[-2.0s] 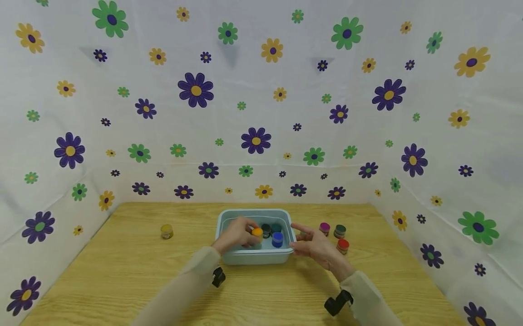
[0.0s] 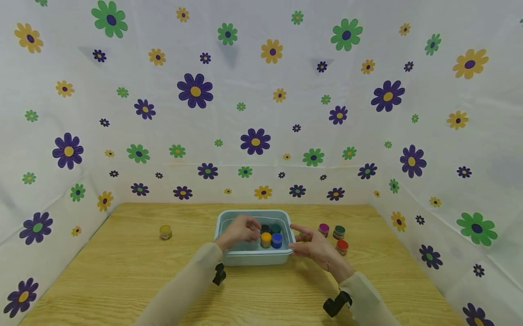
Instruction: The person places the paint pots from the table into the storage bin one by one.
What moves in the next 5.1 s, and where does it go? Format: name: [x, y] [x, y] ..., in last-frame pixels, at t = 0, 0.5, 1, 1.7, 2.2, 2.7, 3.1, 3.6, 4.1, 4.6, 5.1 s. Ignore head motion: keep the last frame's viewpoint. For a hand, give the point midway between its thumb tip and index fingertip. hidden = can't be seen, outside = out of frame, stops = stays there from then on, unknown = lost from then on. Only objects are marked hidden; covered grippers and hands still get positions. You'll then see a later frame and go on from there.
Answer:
yellow-lidded paint pot: [165, 233] [165, 233] [165, 233] [165, 233] [165, 233] [165, 233] [165, 231] [169, 229] [171, 222] [176, 214] [191, 213]
left hand: [261, 230] [250, 214] [232, 212] [204, 213] [180, 210] [172, 220] [173, 227] [175, 225] [178, 218] [184, 209] [199, 208]

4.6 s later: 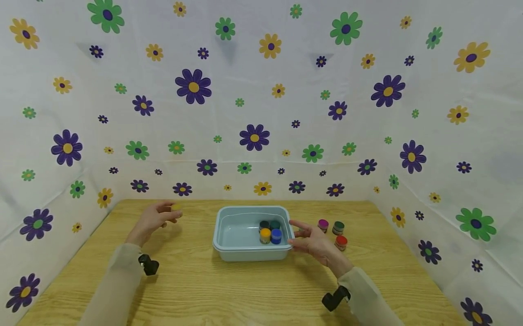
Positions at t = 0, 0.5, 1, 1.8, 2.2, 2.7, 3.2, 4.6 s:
yellow-lidded paint pot: [176, 211] [190, 210] [206, 208] [228, 209] [240, 214] [247, 219] [251, 228] [253, 228]
left hand: [183, 206] [198, 205] [213, 202] [236, 205] [246, 210] [253, 217] [256, 227] [249, 223]

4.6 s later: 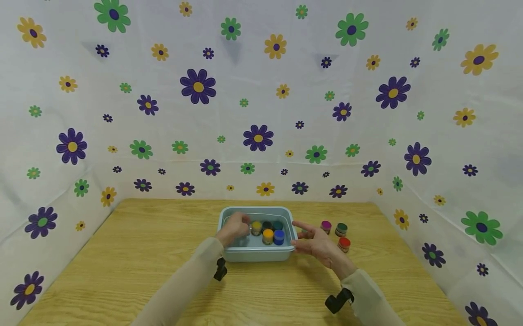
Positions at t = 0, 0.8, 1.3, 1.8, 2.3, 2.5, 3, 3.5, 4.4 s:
lime-green-lidded paint pot: hidden [321, 248] [321, 248] [321, 248] [319, 246] [319, 246] [314, 238] [308, 231] [289, 224]
left hand: [251, 223] [245, 213] [232, 220] [225, 225] stops
right hand: [293, 229] [305, 225] [318, 226] [320, 236] [317, 239] [316, 242] [311, 235] [304, 226] [285, 221]

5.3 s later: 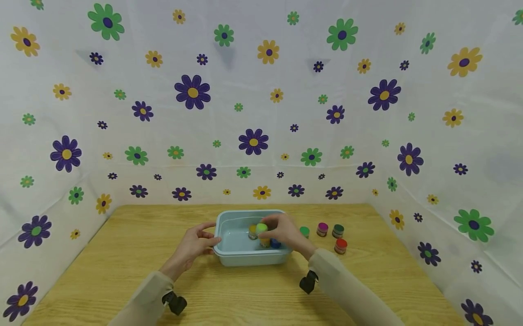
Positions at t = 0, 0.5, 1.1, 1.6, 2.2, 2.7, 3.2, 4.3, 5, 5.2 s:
lime-green-lidded paint pot: [261, 230] [255, 237] stops
right hand: [260, 228] [253, 234] [254, 236] [253, 236] [258, 226] [274, 221] [289, 216] [299, 229] [298, 224] [297, 219]

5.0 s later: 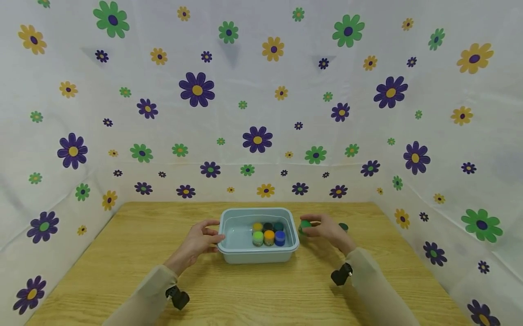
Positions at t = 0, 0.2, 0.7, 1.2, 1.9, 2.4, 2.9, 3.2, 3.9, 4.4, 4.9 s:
bright green-lidded paint pot: [305, 227] [305, 222] [298, 213] [278, 218] [254, 230] [247, 232] stops
right hand: [302, 222] [301, 217] [294, 208] [276, 213] [253, 225] [246, 229] [246, 229] [247, 227] [249, 224] [255, 220] [266, 219]

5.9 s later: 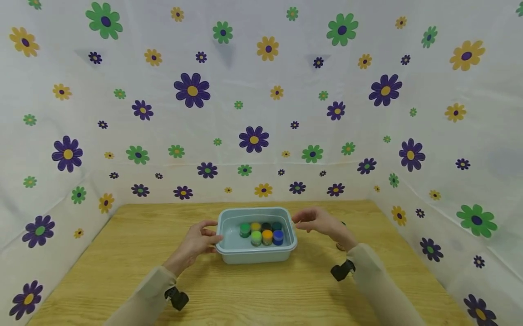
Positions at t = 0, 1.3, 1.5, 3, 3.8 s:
red-lidded paint pot: hidden [342, 242] [343, 242] [302, 226] [271, 228]
right hand: [295, 221] [335, 240] [337, 242] [297, 223] [267, 226]

